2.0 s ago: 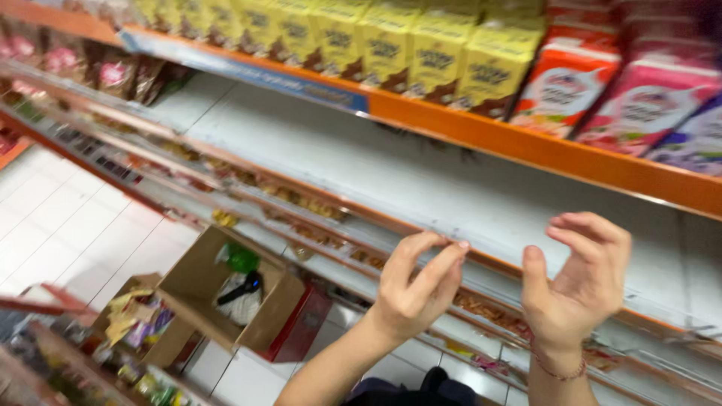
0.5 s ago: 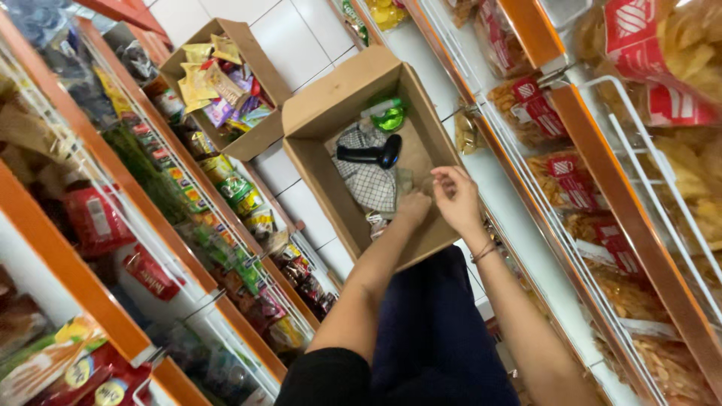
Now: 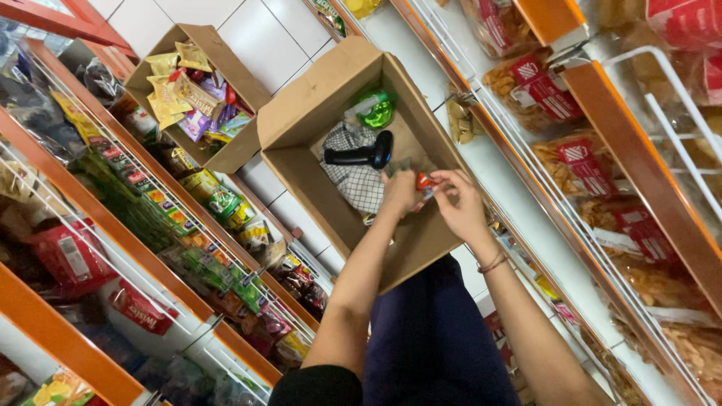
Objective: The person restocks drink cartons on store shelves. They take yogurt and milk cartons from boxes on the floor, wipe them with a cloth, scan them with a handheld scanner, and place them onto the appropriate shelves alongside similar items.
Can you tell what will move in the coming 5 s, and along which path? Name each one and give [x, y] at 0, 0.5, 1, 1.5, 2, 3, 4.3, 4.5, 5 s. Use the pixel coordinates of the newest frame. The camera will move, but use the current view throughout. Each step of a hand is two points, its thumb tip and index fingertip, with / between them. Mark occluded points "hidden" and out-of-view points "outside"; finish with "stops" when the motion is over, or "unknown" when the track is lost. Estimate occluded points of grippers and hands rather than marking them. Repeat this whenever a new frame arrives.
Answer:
orange yogurt drink carton: [424, 183] [432, 196] [461, 209] [469, 222] [630, 320] [643, 356] [485, 280] [515, 288] [431, 225]
pale green cloth: [404, 166] [404, 166] [407, 175] [424, 174] hidden hidden hidden [280, 312] [328, 95]
left hand: [423, 191]/[417, 188] [396, 162]/[394, 163] [409, 188]/[407, 186] [415, 174]/[412, 170] outside/[712, 357] outside outside/[325, 382] [311, 290]/[340, 241] [335, 85]/[339, 76]
right hand: [434, 190]/[432, 174] [427, 189]/[435, 165] [457, 202]/[464, 178] [496, 202]/[470, 179] [632, 401]/[604, 228] outside/[578, 281] [543, 331]/[513, 202] [573, 332]/[536, 237] [463, 237]/[446, 199]

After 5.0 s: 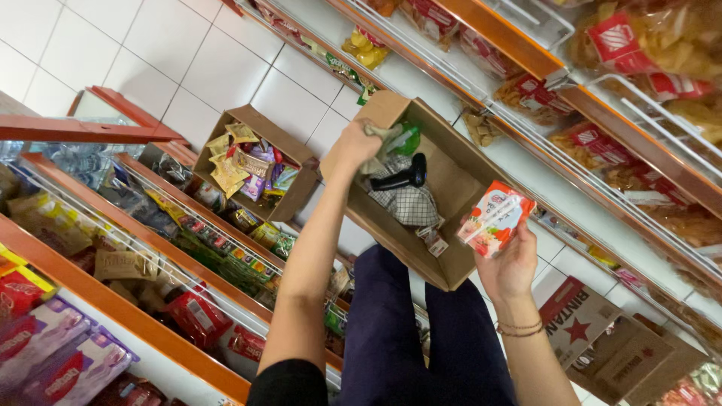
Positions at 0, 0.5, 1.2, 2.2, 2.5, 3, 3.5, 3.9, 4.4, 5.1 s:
orange yogurt drink carton: [494, 220] [481, 201] [481, 203] hidden hidden hidden [649, 307] [718, 308] [618, 383] [628, 283]
checkered cloth: [408, 202] [408, 202] [411, 202] [533, 266] [635, 342] [674, 376] [640, 389] outside [572, 394] [553, 334]
left hand: [375, 136]/[376, 128] [364, 122]/[346, 102] [419, 217]/[439, 207] [455, 266]/[463, 232] [624, 376]/[616, 304] outside/[644, 380] outside outside outside/[552, 333] [559, 361]/[557, 343]
right hand: [524, 222]/[499, 197] [502, 201]/[482, 182] [495, 198]/[481, 186] [564, 222]/[543, 193] [596, 240]/[544, 222] [595, 274]/[548, 241] [720, 265]/[623, 231] [700, 323]/[663, 264] [620, 342]/[559, 299] [696, 316]/[607, 235]

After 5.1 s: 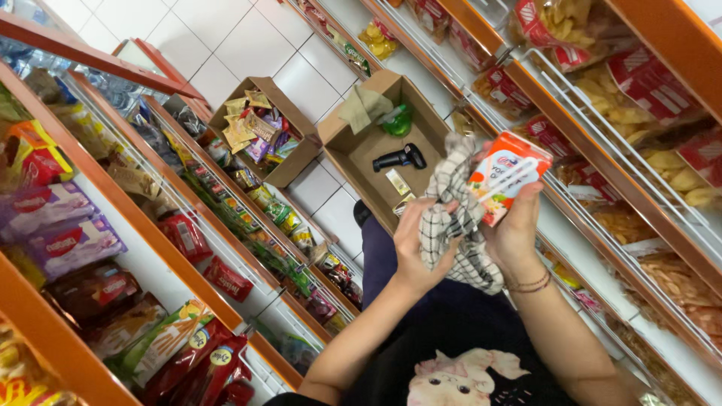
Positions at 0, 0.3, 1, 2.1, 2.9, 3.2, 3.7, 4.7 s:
orange yogurt drink carton: [508, 176] [508, 155] [468, 162] [467, 151] [499, 191] [548, 238] outside outside
checkered cloth: [455, 217] [433, 192] [422, 185] [422, 185] [422, 185] [422, 185] [422, 185] hidden
black barcode scanner: [402, 158] [402, 158] [404, 154] [430, 208] [413, 223] [474, 232] [685, 369] outside
left hand: [455, 237]/[451, 209] [440, 185]/[417, 163] [408, 160]/[400, 140] [433, 236]/[418, 204] [432, 252]/[422, 230] [482, 270]/[482, 250] [656, 396]/[701, 370] outside
right hand: [538, 188]/[503, 148] [515, 159]/[503, 137] [466, 158]/[468, 148] [477, 142]/[469, 135] [510, 177]/[504, 162] [547, 256]/[574, 211] [696, 379]/outside unknown

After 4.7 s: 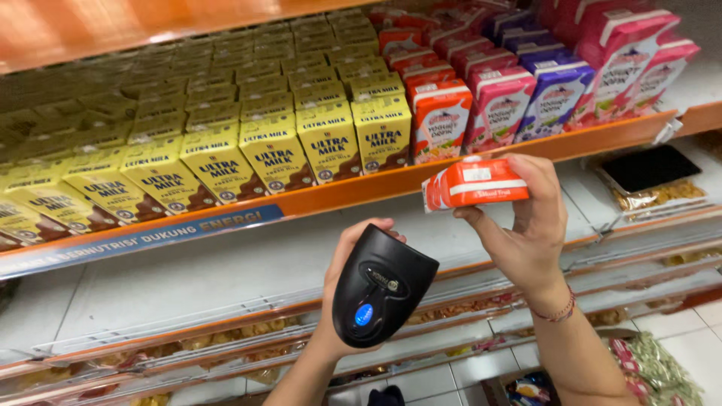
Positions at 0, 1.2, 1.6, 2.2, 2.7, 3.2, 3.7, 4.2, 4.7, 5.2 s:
orange yogurt drink carton: [476, 185] [473, 160] [486, 157] [594, 146] [668, 97] [676, 71] [710, 63] [704, 60] [659, 73] [653, 70]
black barcode scanner: [380, 285] [381, 239] [386, 244] [526, 215] [612, 194] [606, 173] [622, 168] [618, 167] [606, 173] [598, 171]
small pink yogurt drink carton: [658, 78] [658, 78] [658, 78] [658, 78] [658, 78] [658, 78] [709, 24] [716, 10] outside outside
left hand: [414, 300]/[399, 250] [399, 264]/[391, 220] [406, 263]/[397, 225] [558, 223]/[546, 182] [635, 201]/[612, 161] [631, 178]/[611, 145] [656, 185]/[623, 151] [646, 183]/[618, 148] [634, 188]/[606, 154] [626, 186]/[596, 155]
right hand: [460, 212]/[509, 162] [462, 187]/[503, 119] [473, 184]/[522, 119] [573, 177]/[636, 107] [655, 127]/[719, 50] [666, 97]/[717, 18] [697, 85]/outside [694, 82]/outside [651, 91]/[694, 29] [650, 84]/[692, 40]

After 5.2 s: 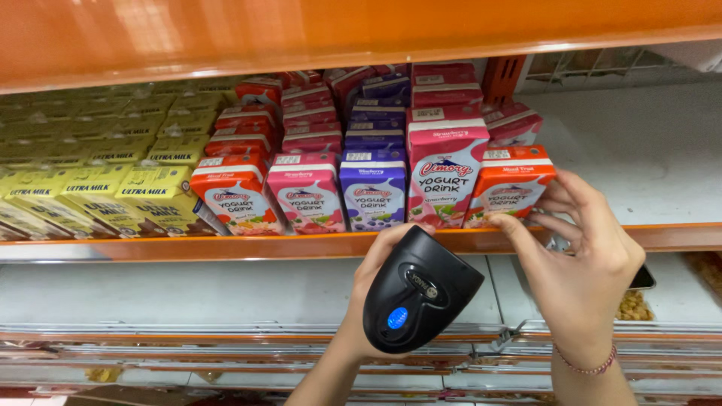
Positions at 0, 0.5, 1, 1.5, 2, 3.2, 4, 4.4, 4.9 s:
orange yogurt drink carton: [509, 187] [516, 164] hidden hidden hidden hidden hidden hidden hidden
black barcode scanner: [419, 290] [394, 306] outside outside outside outside outside outside outside
left hand: [439, 318]/[429, 269] [405, 339]/[395, 303] outside/[193, 400] outside outside outside outside outside outside
right hand: [500, 204]/[552, 164] [495, 227]/[549, 215] [220, 381]/[211, 367] outside outside outside/[177, 403] outside outside outside

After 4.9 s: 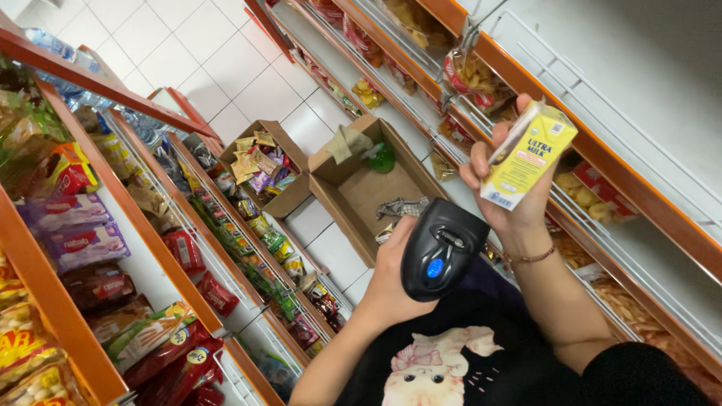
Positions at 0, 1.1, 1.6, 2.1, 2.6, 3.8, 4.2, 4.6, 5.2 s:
black barcode scanner: [442, 250] [452, 186] [685, 62] outside outside outside outside outside outside
yellow Ultra Milk carton: [527, 156] [585, 82] outside outside outside outside outside outside outside
left hand: [446, 277]/[442, 231] [479, 226]/[474, 120] [675, 67]/outside outside outside outside outside outside outside
right hand: [563, 139]/[521, 108] [523, 129]/[587, 73] outside outside outside outside outside outside outside

